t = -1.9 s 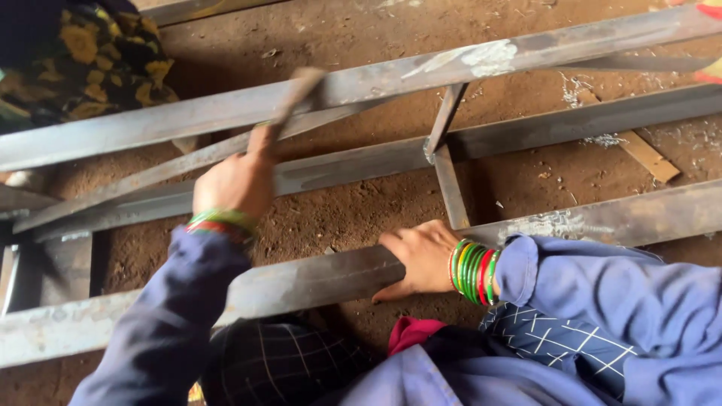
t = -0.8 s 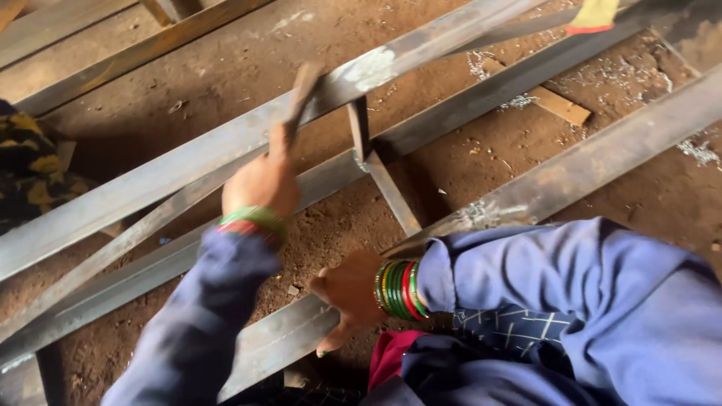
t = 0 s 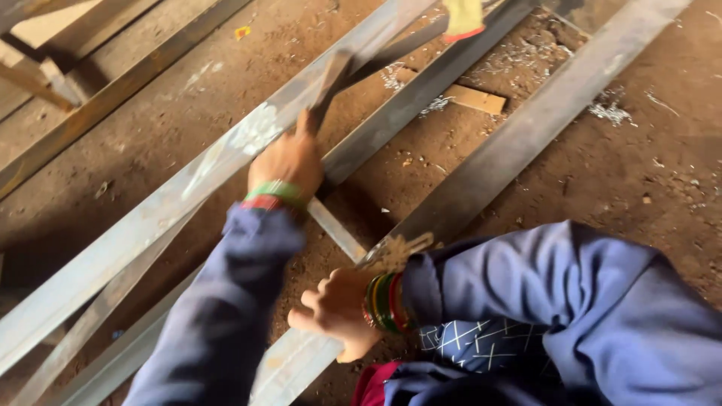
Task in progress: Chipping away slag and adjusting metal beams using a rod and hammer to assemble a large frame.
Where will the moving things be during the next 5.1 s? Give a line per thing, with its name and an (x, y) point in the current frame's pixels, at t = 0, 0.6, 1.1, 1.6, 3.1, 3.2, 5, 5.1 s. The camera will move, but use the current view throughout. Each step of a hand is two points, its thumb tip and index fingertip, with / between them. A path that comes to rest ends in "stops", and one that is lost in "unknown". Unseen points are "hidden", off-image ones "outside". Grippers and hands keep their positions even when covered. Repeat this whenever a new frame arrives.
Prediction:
flat-tipped steel chisel rod: (317, 111) (393, 41) (331, 85) (289, 138) (351, 151) (328, 175) (316, 181) (317, 182)
left hand: (309, 146)/(299, 111) (385, 58)/(377, 46) (325, 106)/(320, 81) (286, 176)/(276, 134) unknown
right hand: (344, 359)/(302, 319) (323, 337)/(338, 324) (318, 349)/(304, 318) (309, 221)/(310, 214) (349, 156)/(350, 136) (337, 178)/(336, 145) (308, 186)/(317, 171) (306, 193)/(314, 164)

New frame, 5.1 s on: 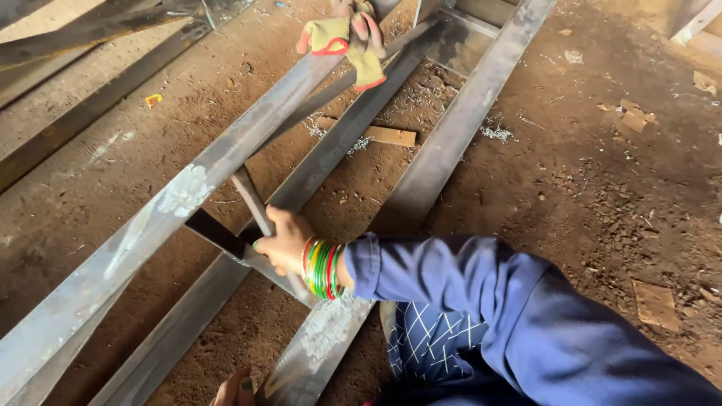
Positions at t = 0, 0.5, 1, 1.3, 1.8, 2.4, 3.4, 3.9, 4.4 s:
flat-tipped steel chisel rod: (270, 230) (269, 223) (277, 211) (296, 169) (291, 175) (284, 212) (278, 184) (249, 250) (259, 255)
left hand: (241, 373)/(241, 367) (236, 374)/(238, 366) (253, 366)/(248, 352) (251, 372)/(251, 357) (253, 369)/(253, 357) (257, 363)/(255, 350) (260, 364)/(259, 353) stops
right hand: (260, 242)/(265, 213) (262, 231)/(267, 205) (267, 220)/(270, 193) (280, 183)/(291, 169) (275, 183)/(290, 181) (267, 218)/(277, 218) (271, 167)/(270, 184) (241, 239)/(245, 254) (243, 256)/(254, 259)

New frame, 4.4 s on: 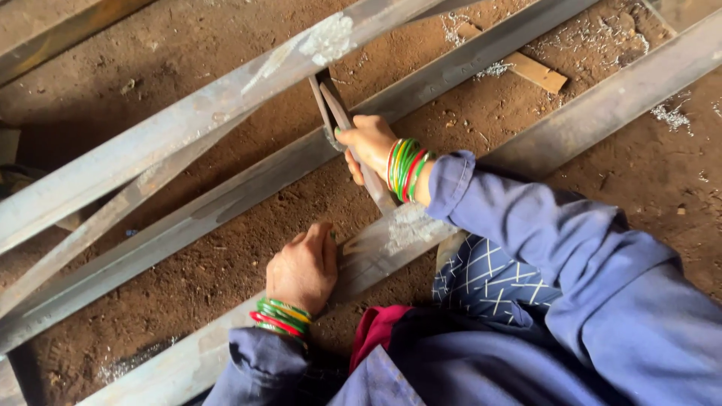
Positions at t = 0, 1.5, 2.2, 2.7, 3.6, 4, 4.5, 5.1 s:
flat-tipped steel chisel rod: (352, 138) (354, 120) (357, 113) (379, 126) (313, 216) (286, 184) (290, 152) (294, 152)
left hand: (332, 237)/(329, 227) (337, 237)/(331, 235) (340, 238)/(332, 238) (339, 239)/(330, 242) (304, 181)/(323, 191) (302, 188)/(293, 164) (306, 156)/(304, 135) (305, 153)/(303, 137)
right hand: (338, 132)/(346, 140) (341, 126)/(352, 122) (344, 121)/(354, 122) (362, 125)/(377, 130) (309, 231)/(315, 208) (356, 273)/(328, 214) (358, 312)/(337, 252) (365, 309)/(352, 255)

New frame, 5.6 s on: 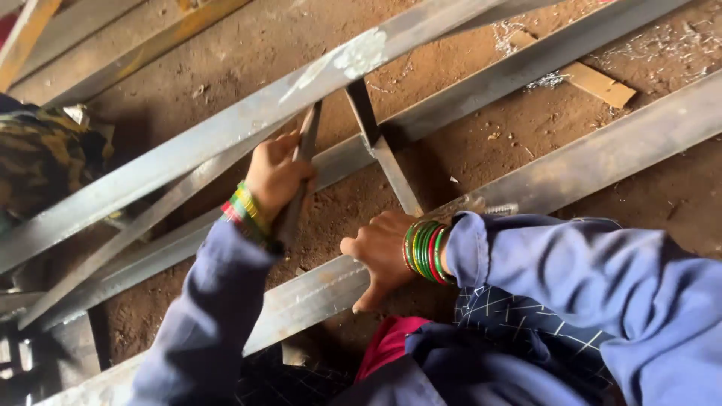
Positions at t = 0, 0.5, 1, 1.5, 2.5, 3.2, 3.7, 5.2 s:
flat-tipped steel chisel rod: (301, 167) (312, 184) (345, 181) (335, 141) (335, 146) (316, 175) (304, 173) (251, 237)
left hand: (311, 151)/(313, 143) (324, 183)/(328, 165) (348, 226)/(350, 197) (337, 167)/(334, 142) (331, 182)/(334, 170) (324, 192)/(317, 184) (317, 206)/(305, 180) (268, 234)/(270, 237)
right hand: (366, 306)/(371, 248) (350, 230)/(354, 223) (338, 145)/(332, 165) (327, 112)/(325, 125) (315, 139)/(318, 158) (302, 170)/(302, 183) (294, 188)/(303, 188) (310, 217)/(314, 207)

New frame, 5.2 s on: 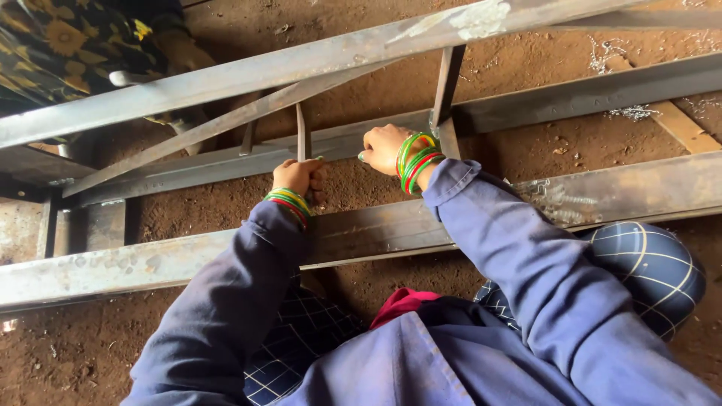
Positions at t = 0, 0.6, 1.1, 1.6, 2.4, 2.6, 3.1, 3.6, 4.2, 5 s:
flat-tipped steel chisel rod: (305, 156) (365, 136) (251, 135) (268, 122) (232, 129) (266, 124) (261, 124) (222, 134) (221, 144) (272, 124)
left hand: (320, 158)/(321, 162) (360, 183)/(349, 158) (254, 185)/(239, 136) (267, 164)/(256, 120) (240, 170)/(229, 123) (266, 159)/(263, 113) (250, 163)/(250, 116) (223, 168)/(221, 124) (213, 183)/(212, 141) (258, 160)/(268, 114)
right hand: (364, 157)/(369, 151) (369, 164)/(382, 160) (360, 174)/(375, 170) (363, 186)/(374, 181) (359, 194)/(368, 188) (364, 192)/(373, 188) (366, 196)/(373, 191) (371, 194)/(380, 190) (364, 200)/(372, 194) (369, 199)/(375, 195)

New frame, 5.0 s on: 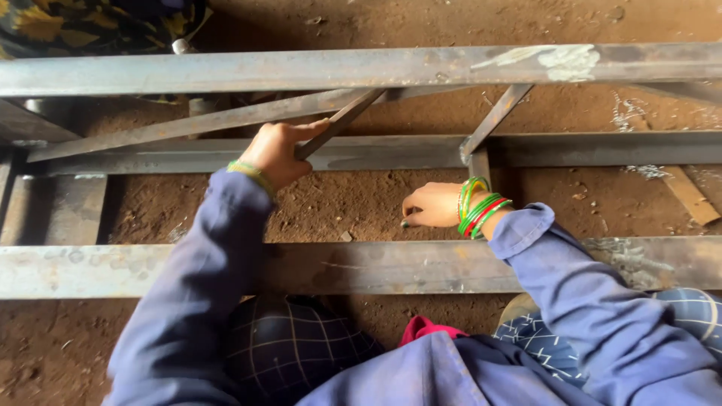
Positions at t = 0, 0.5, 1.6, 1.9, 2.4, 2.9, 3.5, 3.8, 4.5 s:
flat-tipped steel chisel rod: (324, 132) (313, 136) (280, 143) (319, 119) (300, 137) (342, 122) (410, 109) (411, 124) (423, 147)
left hand: (301, 168)/(321, 121) (291, 179)/(305, 131) (250, 166)/(284, 135) (287, 139)/(324, 112) (273, 157)/(306, 132) (326, 137)/(342, 115) (370, 142)/(417, 112) (370, 161)/(415, 127) (409, 191)/(413, 138)
right hand: (408, 223)/(410, 218) (407, 224)/(410, 217) (410, 217)/(417, 212) (412, 215)/(416, 211) (412, 214)/(417, 210) (411, 214)/(416, 209) (410, 207)/(418, 205) (410, 205)/(416, 203) (428, 127)/(421, 137)

